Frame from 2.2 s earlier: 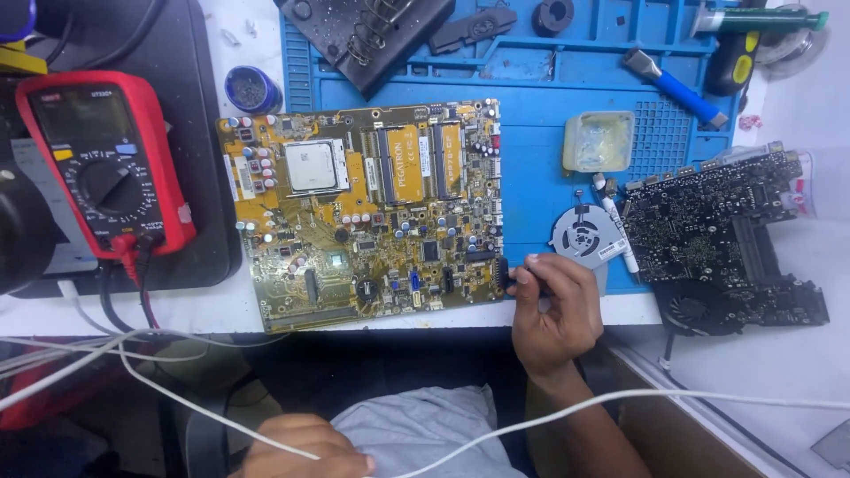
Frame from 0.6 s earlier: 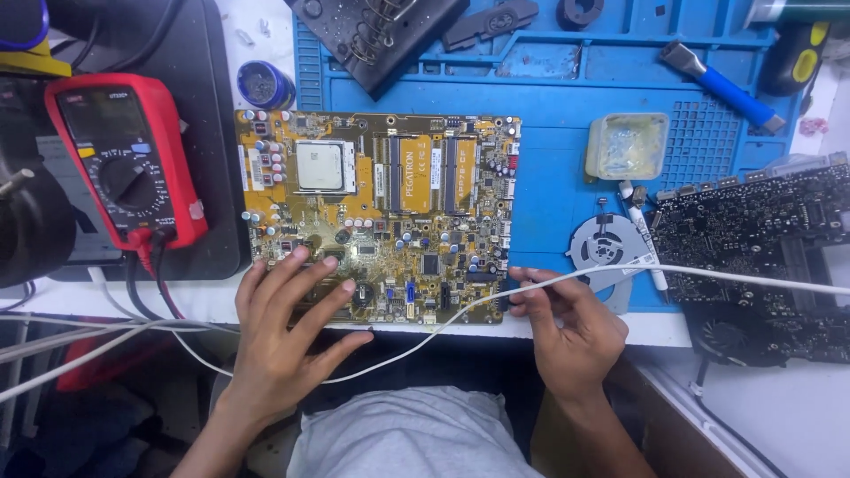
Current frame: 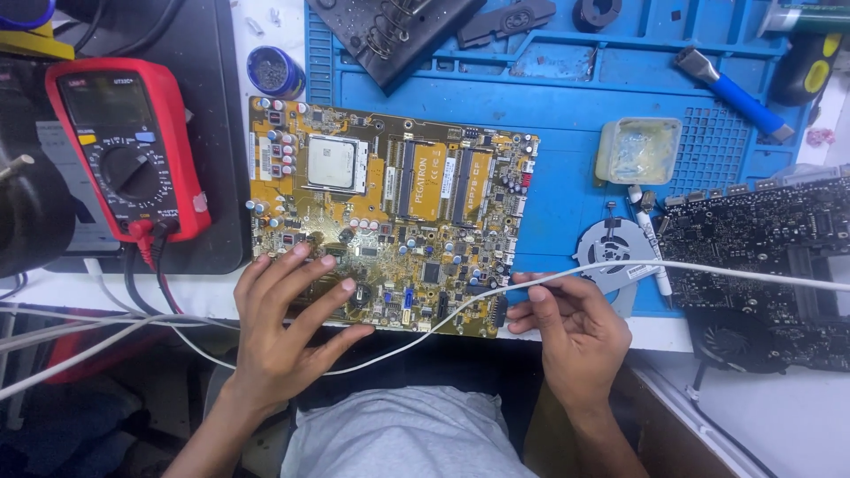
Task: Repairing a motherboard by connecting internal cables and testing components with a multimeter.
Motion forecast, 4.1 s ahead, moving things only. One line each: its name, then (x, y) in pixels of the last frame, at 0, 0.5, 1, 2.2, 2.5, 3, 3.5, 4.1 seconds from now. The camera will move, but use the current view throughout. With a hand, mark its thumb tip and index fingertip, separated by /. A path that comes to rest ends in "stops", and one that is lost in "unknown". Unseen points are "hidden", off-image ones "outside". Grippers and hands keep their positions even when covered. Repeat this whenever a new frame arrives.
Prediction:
yellow motherboard: (388, 216) (382, 242) (380, 241) (364, 250) (358, 241) (376, 224) stops
left hand: (373, 326)/(350, 288) (326, 378)/(331, 361) (285, 397)/(310, 354) (366, 407)/(364, 352) (362, 396)/(382, 374) (334, 364)/(345, 339) (320, 316)/(319, 307) (319, 341)/(319, 333)
right hand: (535, 292)/(533, 285) (542, 191)/(543, 180) (489, 160)/(485, 153) (470, 166)/(465, 158) (473, 174)/(474, 161) (445, 247)/(439, 235) (447, 236)/(446, 213) (517, 321)/(517, 319)

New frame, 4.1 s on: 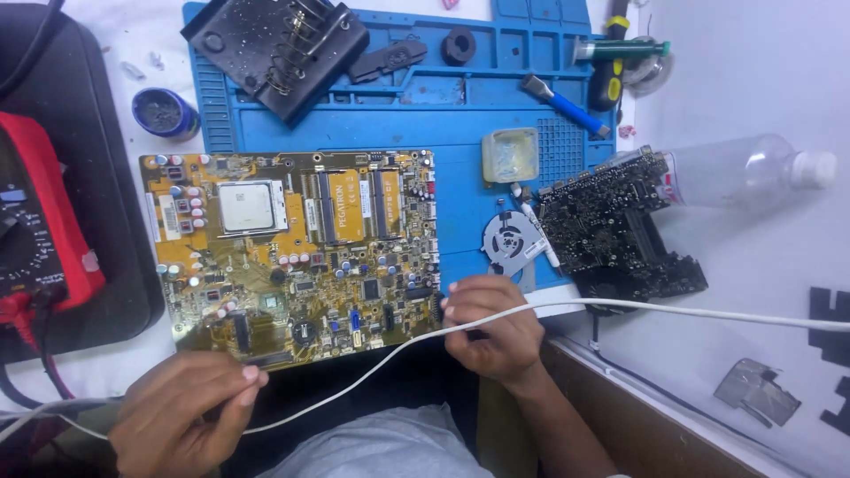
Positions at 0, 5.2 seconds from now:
yellow motherboard: (297, 255) (306, 276)
right hand: (447, 311)/(447, 309) (382, 360)/(395, 280)

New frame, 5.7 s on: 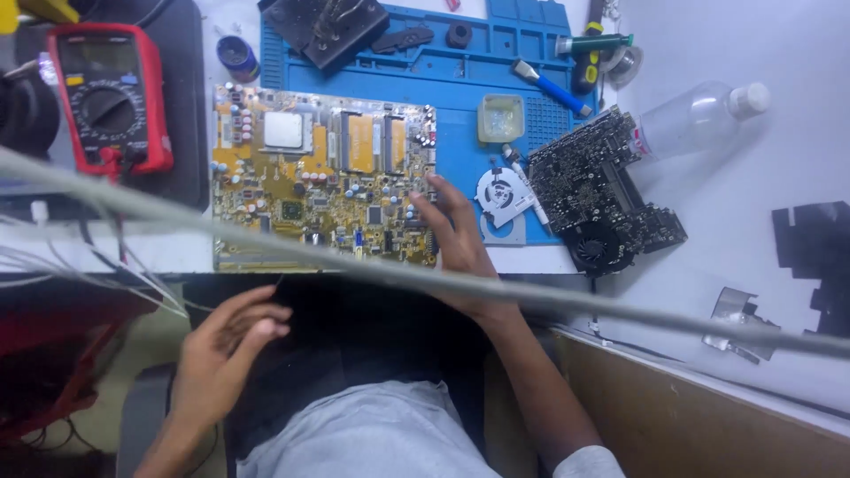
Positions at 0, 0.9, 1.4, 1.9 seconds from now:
yellow motherboard: (325, 182) (327, 223) (338, 218) (310, 141)
left hand: (265, 325)/(265, 290) (256, 287)/(278, 267) (285, 276)/(296, 263) (207, 252)/(224, 210)
right hand: (385, 281)/(411, 192) (441, 257)/(464, 203) (495, 234)/(480, 195) (558, 235)/(512, 204)

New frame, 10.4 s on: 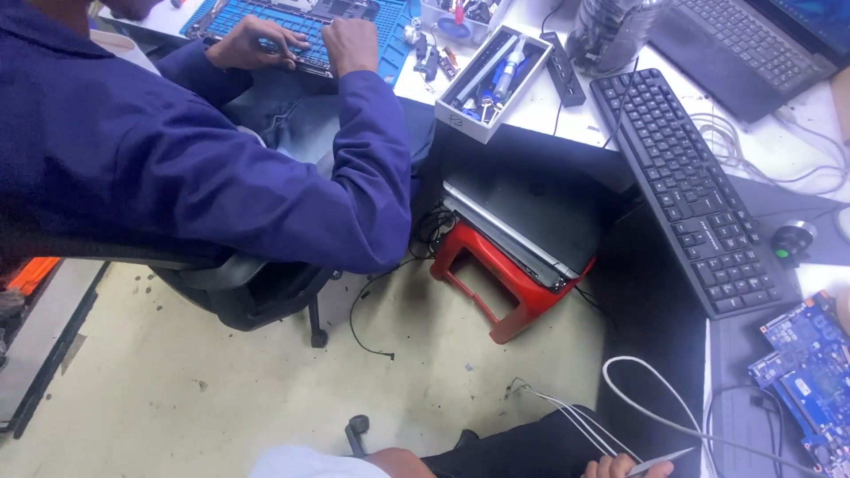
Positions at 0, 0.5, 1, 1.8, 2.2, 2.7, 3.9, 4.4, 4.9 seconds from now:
long metal tweezers: hidden hidden (646, 463) outside outside outside outside outside outside

